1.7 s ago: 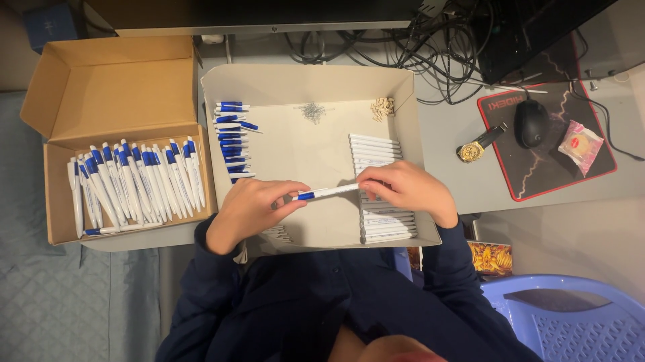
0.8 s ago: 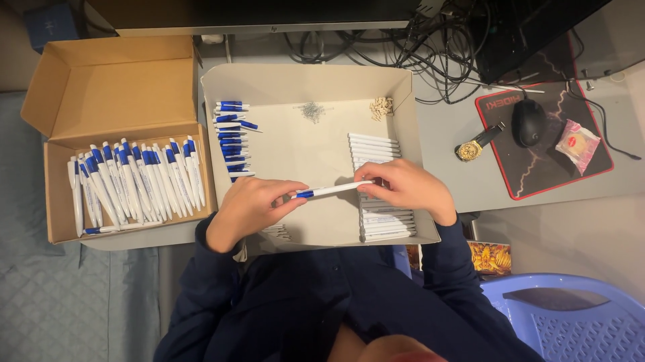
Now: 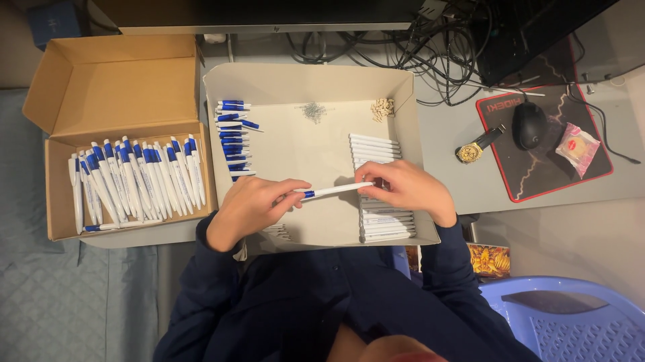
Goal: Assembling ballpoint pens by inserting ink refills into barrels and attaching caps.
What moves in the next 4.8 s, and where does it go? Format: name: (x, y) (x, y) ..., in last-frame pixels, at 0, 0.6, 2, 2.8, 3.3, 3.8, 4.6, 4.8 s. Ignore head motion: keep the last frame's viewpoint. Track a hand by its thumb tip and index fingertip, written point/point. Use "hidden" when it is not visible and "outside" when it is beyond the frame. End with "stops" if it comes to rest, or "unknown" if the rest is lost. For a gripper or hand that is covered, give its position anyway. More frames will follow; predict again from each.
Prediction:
left hand: (297, 197)/(309, 190) (300, 204)/(309, 186) (297, 197)/(305, 194) (300, 199)/(307, 188) (297, 197)/(304, 190) (296, 189)/(292, 204) (300, 202)/(305, 185) (297, 200)/(303, 187)

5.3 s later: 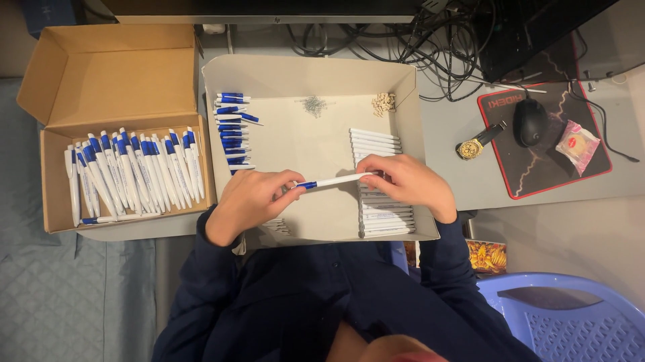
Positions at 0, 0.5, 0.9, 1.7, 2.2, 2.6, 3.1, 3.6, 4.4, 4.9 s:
blue pen cap with white clip: (306, 185) (307, 185) (307, 185) (303, 179) (301, 174) (285, 165) (269, 132) (308, 104) (363, 85) (362, 86)
left hand: (296, 190)/(300, 185) (295, 186)/(294, 197) (296, 182)/(290, 200) (297, 175)/(281, 196) (294, 169)/(281, 195) (272, 165)/(276, 167) (260, 134)/(263, 124) (302, 107)/(309, 99) (354, 78)/(352, 78) unknown

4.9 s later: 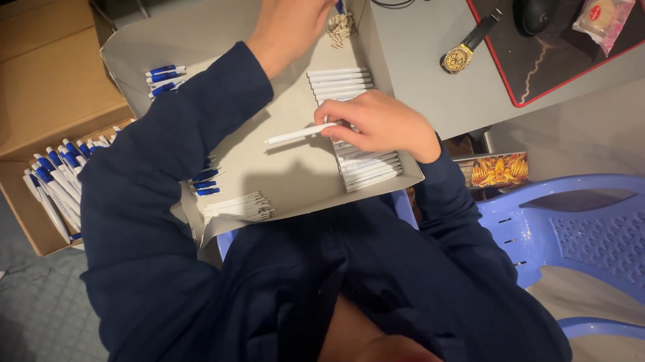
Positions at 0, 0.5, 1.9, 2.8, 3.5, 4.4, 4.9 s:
blue pen cap with white clip: (295, 19) (291, 23) (208, 68) (203, 72) hidden (179, 80) (179, 80)
thin ink refill: (266, 142) (267, 144) (266, 141) (266, 142) (264, 140) (263, 142) (249, 139)

